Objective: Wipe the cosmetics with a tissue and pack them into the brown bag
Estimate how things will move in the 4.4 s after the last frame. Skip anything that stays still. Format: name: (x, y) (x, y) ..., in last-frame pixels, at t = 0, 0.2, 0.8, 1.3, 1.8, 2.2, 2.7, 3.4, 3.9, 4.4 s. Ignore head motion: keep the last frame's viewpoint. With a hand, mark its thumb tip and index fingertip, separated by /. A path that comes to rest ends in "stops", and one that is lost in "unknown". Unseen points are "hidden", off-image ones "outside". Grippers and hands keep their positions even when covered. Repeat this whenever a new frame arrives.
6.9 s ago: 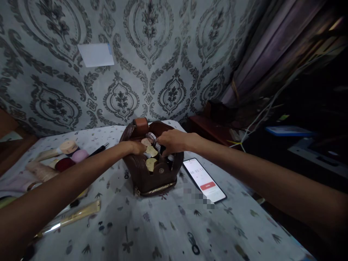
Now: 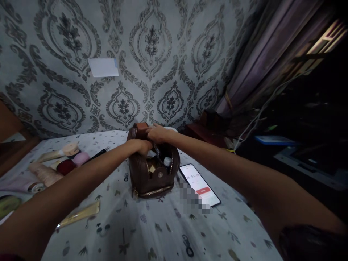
brown leather bag: (153, 165) (154, 165) (151, 165) (153, 165) (153, 165) (153, 165) (153, 163) (150, 158) stops
white tissue: hidden hidden hidden hidden hidden hidden hidden (153, 190) (149, 194) (144, 198)
right hand: (152, 140)/(150, 140) (152, 140)/(151, 139) (152, 143)/(149, 139) (157, 142)/(154, 139) (164, 162)/(158, 154) (165, 157)/(164, 153) (162, 158)/(164, 153) (167, 164)/(167, 164) (167, 160)/(167, 164) (168, 160)/(165, 159)

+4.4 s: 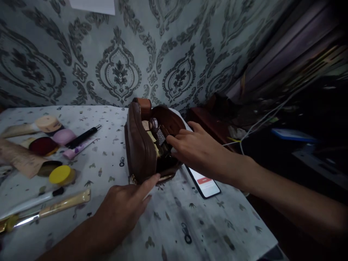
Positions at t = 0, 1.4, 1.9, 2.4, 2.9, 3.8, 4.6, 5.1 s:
small jar with yellow lid: (62, 175) (62, 175) (62, 175) (68, 172) (69, 213) (64, 222) (71, 211) (82, 206)
white tissue: (147, 196) outside (35, 233) (27, 240) (46, 240) outside (38, 238) (61, 208)
left hand: (148, 194)/(160, 175) outside/(94, 254) (38, 241)/(46, 207) (17, 252)/(38, 229) (47, 218)/(67, 202) (24, 222)/(64, 226) (32, 229)/(53, 215) (46, 233)/(66, 208)

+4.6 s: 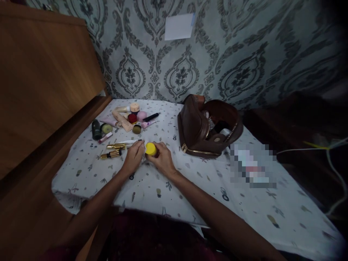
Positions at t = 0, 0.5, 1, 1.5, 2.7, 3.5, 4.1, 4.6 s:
small jar with yellow lid: (152, 149) (155, 151) (152, 153) (149, 151) (152, 147) (259, 117) (249, 114) (232, 125)
white tissue: (144, 151) (154, 141) (148, 150) (142, 151) (144, 154) (209, 151) (204, 155) hidden
left hand: (144, 144)/(148, 145) (149, 149)/(154, 143) (152, 151)/(152, 145) (152, 151)/(144, 154) (152, 151)/(149, 156) (214, 150)/(214, 136) (202, 154)/(217, 143) (203, 152)/(214, 143)
right hand: (148, 154)/(147, 146) (150, 153)/(151, 150) (150, 155)/(149, 152) (148, 157)/(147, 148) (148, 156)/(151, 140) (253, 118)/(248, 113) (242, 118)/(244, 114) (226, 131)/(223, 124)

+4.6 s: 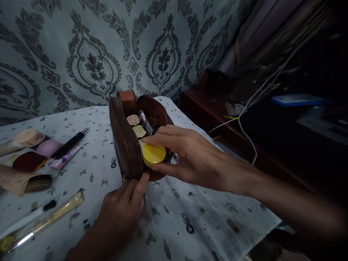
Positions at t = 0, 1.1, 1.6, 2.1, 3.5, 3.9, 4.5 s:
small jar with yellow lid: (153, 154) hidden hidden hidden hidden hidden (142, 161)
white tissue: hidden (139, 207) (141, 207) (140, 205) (140, 202) (139, 196) hidden
left hand: (139, 192)/(149, 172) (140, 195)/(150, 174) (141, 197)/(150, 177) (140, 196)/(149, 175) (138, 195)/(146, 171) (133, 192)/(144, 171) (123, 189)/(143, 172)
right hand: (149, 165)/(144, 151) (148, 166)/(144, 156) (146, 168)/(143, 159) (142, 167)/(141, 163) unknown

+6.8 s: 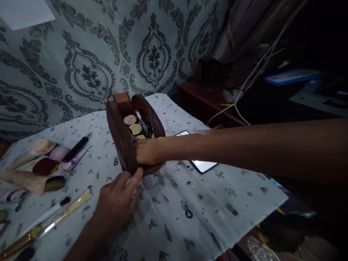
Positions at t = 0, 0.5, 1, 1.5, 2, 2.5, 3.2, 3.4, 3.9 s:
white tissue: (135, 192) (133, 193) hidden hidden hidden (120, 216) hidden hidden hidden
gold makeup brush: (19, 243) (19, 243) (19, 243) (19, 243) (19, 243) (19, 243) (19, 243) (24, 241) (23, 222)
gold and black makeup brush: (25, 255) (25, 255) (25, 255) (25, 255) (25, 255) (25, 255) (25, 255) (43, 239) hidden
left hand: (135, 183)/(142, 170) (134, 184)/(141, 169) (125, 180)/(137, 166) (124, 175)/(135, 161) (125, 186)/(133, 170) (113, 230)/(116, 219) (32, 257)/(41, 252) outside (2, 236)/(14, 221)
right hand: (135, 163)/(139, 163) (135, 162)/(139, 161) (138, 148)/(139, 153) (166, 178)/(145, 179) (164, 182)/(153, 181) (127, 224)/(113, 230) (64, 230)/(52, 232) (75, 223)/(63, 226) (82, 219)/(64, 211)

